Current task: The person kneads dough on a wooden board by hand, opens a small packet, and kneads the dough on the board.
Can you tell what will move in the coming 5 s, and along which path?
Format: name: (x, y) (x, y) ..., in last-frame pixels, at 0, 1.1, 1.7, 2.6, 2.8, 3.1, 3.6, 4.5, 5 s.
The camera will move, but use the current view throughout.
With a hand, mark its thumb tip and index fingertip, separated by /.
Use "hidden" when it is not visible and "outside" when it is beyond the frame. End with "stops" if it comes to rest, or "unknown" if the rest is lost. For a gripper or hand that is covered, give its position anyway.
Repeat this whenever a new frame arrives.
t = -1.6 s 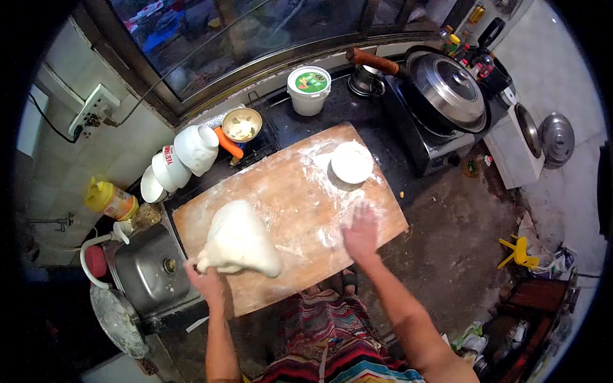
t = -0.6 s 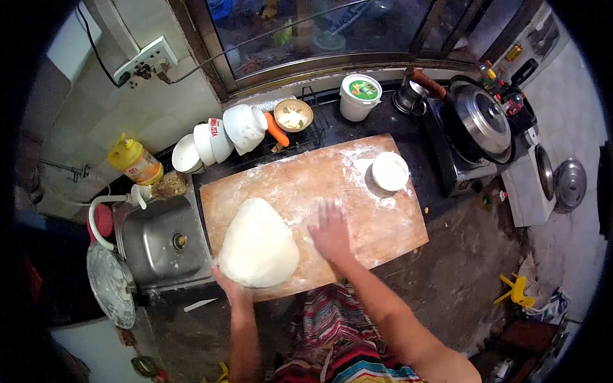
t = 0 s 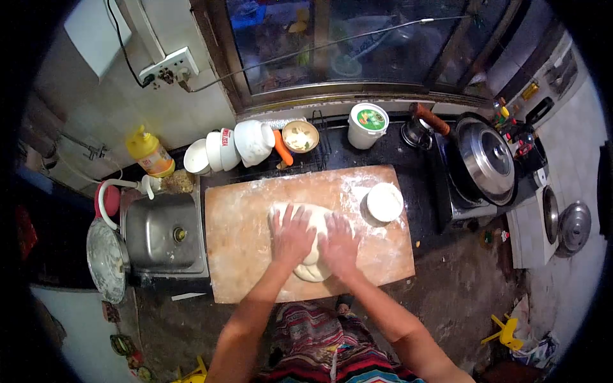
large white lump of dough: (313, 241) (318, 247) (308, 220) (309, 268) (305, 256) (300, 230) (296, 263) (284, 239) (299, 257)
left hand: (310, 229)/(307, 213) (320, 239)/(309, 226) (305, 206)/(296, 194) (309, 269)/(301, 253) (301, 247)/(293, 233) (289, 195)/(286, 199) (306, 258)/(298, 246) (254, 200)/(238, 197) (332, 279)/(333, 270)
right hand: (320, 238)/(329, 217) (344, 274)/(344, 260) (316, 206)/(318, 192) (323, 269)/(322, 249) (317, 244)/(317, 227) (311, 201)/(314, 201) (325, 291)/(317, 272) (302, 251)/(326, 239) (291, 223)/(292, 205)

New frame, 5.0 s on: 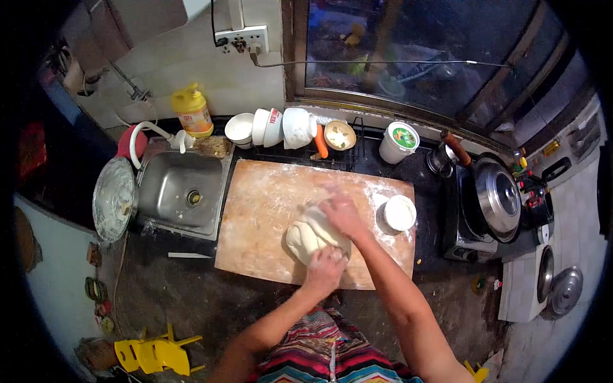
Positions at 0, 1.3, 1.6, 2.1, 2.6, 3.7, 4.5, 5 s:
large white lump of dough: (316, 237) (329, 227) (332, 239) (326, 204) (324, 215) (325, 200) (310, 239) (311, 209)
left hand: (340, 267)/(343, 258) (336, 211)/(329, 203) (336, 243)/(330, 224) (331, 181)/(324, 176) (341, 216)/(334, 205) (330, 166)/(324, 168) (321, 247)/(315, 229) (297, 174)/(295, 169)
right hand: (319, 204)/(322, 190) (347, 244)/(347, 230) (343, 242)/(348, 221) (342, 185)/(346, 177) (351, 190)/(351, 188) (342, 173)/(345, 173) (332, 268)/(333, 232) (326, 212)/(345, 195)

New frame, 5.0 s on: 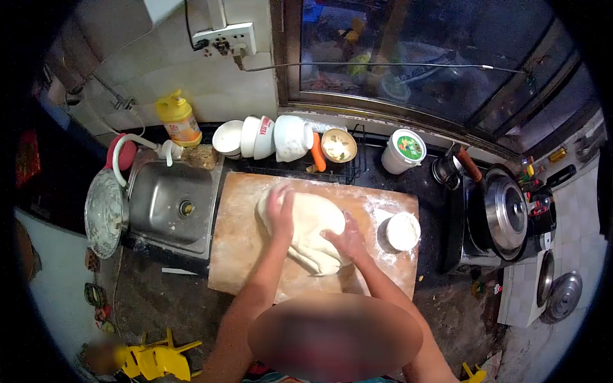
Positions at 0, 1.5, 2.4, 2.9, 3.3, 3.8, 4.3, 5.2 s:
large white lump of dough: (306, 231) (312, 221) (335, 256) (330, 217) (344, 263) (333, 259) (326, 222) (319, 242)
left hand: (290, 195)/(289, 187) (286, 219)/(278, 218) (335, 264)/(330, 247) (316, 183)/(307, 179) (331, 215)/(321, 218) (329, 259)/(319, 244) (320, 184)/(316, 184) (333, 234)/(327, 218)
right hand: (323, 233)/(344, 213) (298, 218)/(301, 220) (339, 275)/(345, 257) (333, 195)/(346, 182) (351, 292)/(353, 277) (347, 259)/(349, 242) (344, 191)/(348, 184) (340, 257)/(348, 226)

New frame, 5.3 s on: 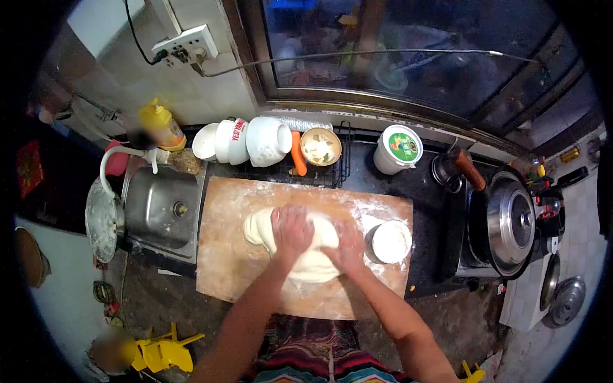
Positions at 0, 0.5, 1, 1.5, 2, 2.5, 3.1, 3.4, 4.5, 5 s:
large white lump of dough: (297, 243) (289, 249) (283, 265) (278, 264) (289, 250) (290, 228) (290, 221) (294, 231) (303, 227) (281, 283)
left hand: (311, 221)/(305, 211) (312, 224)/(306, 218) (280, 276)/(279, 258) (272, 278)/(273, 263) (248, 250)/(249, 245) (265, 241)/(279, 231) (266, 234)/(262, 222) (306, 256)/(302, 235) (309, 198)/(303, 196) (282, 308)/(281, 305)
right hand: (320, 250)/(332, 221) (300, 273)/(318, 247) (355, 275)/(367, 262) (321, 264)/(318, 254) (383, 245)/(382, 235) (348, 281)/(348, 271) (279, 299)/(276, 281) (333, 264)/(340, 243) (322, 204)/(331, 199) (320, 320)/(316, 289)

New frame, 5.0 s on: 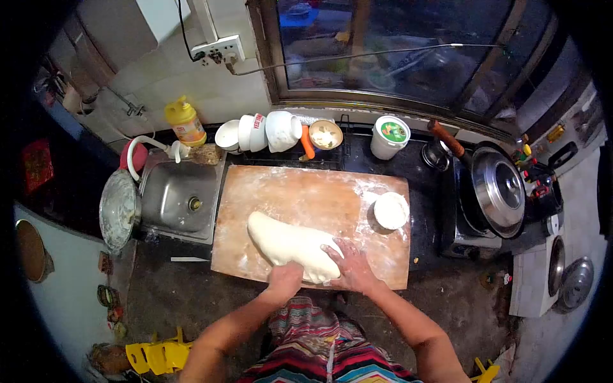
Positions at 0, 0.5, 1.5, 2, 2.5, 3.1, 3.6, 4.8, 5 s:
large white lump of dough: (295, 247) (298, 217) (317, 219) (315, 216) (315, 247) (318, 219) (314, 229) (309, 202) (306, 229)
left hand: (295, 276)/(294, 273) (304, 220)/(304, 218) (325, 230)/(324, 226) (304, 178)/(293, 169) (323, 282)/(324, 275) (318, 194)/(311, 186) (317, 188)/(309, 185) (310, 172)/(304, 176) (310, 190)/(300, 190)
right hand: (332, 280)/(327, 245) (319, 236)/(337, 208) (323, 253)/(329, 253) (300, 223)/(306, 219) (320, 232)/(325, 216) (326, 194)/(329, 183) (325, 234)/(329, 221) (331, 179)/(333, 177) (329, 240)/(331, 225)

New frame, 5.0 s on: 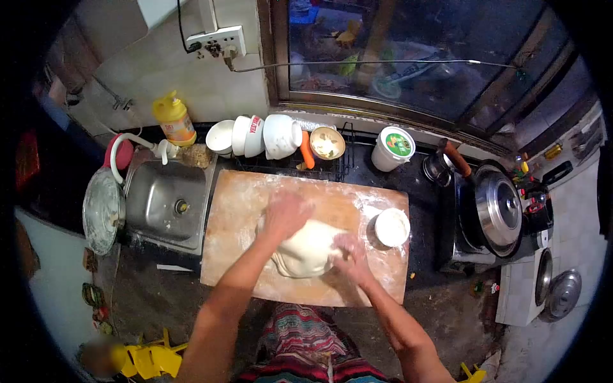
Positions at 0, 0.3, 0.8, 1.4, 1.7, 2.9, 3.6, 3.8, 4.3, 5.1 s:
large white lump of dough: (306, 247) (305, 277) (296, 236) (288, 235) (314, 241) (309, 257) (308, 239) (307, 219) (312, 256) (302, 217)
left hand: (312, 206)/(300, 205) (298, 277)/(292, 261) (286, 210)/(281, 204) (276, 249)/(273, 244) (327, 254)/(313, 232) (313, 275)/(317, 263) (305, 221)/(296, 207) (298, 185)/(293, 184) (319, 248)/(309, 234) (305, 193)/(298, 186)
right hand: (330, 260)/(332, 244) (326, 280)/(323, 260) (320, 224)/(322, 213) (318, 250)/(325, 238) (325, 274)/(321, 278) (335, 217)/(334, 217) (314, 220)/(317, 204) (320, 183)/(321, 181) (326, 282)/(326, 270) (323, 188)/(323, 186)

